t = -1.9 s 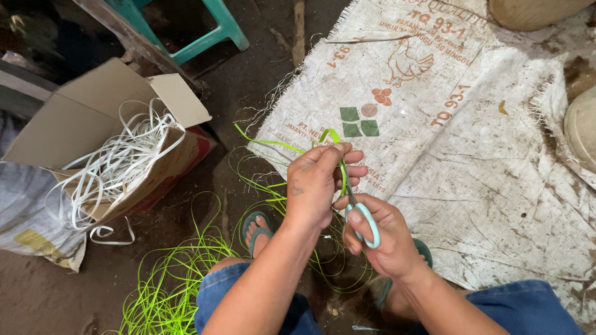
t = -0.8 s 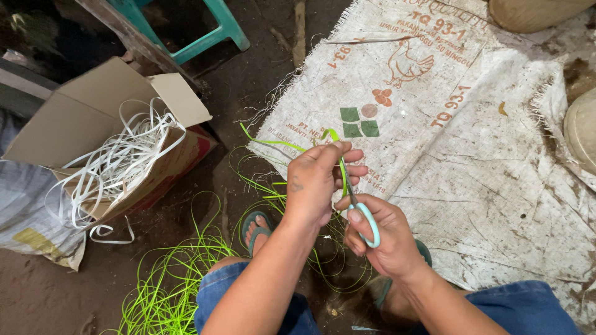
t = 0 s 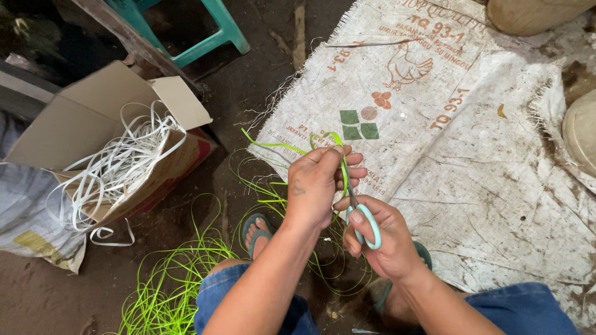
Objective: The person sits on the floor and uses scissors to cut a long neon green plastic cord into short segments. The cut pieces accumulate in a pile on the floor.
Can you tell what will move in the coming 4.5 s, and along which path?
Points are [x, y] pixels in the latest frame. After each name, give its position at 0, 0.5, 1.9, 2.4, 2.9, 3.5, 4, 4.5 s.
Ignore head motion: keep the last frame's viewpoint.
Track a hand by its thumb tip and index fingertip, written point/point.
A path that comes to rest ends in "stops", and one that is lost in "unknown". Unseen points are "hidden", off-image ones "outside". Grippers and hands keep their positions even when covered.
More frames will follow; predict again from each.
left hand: [336, 148]/[350, 150] [334, 144]/[346, 148] [334, 144]/[347, 147] [331, 138]/[343, 139] [336, 140]/[349, 145] stops

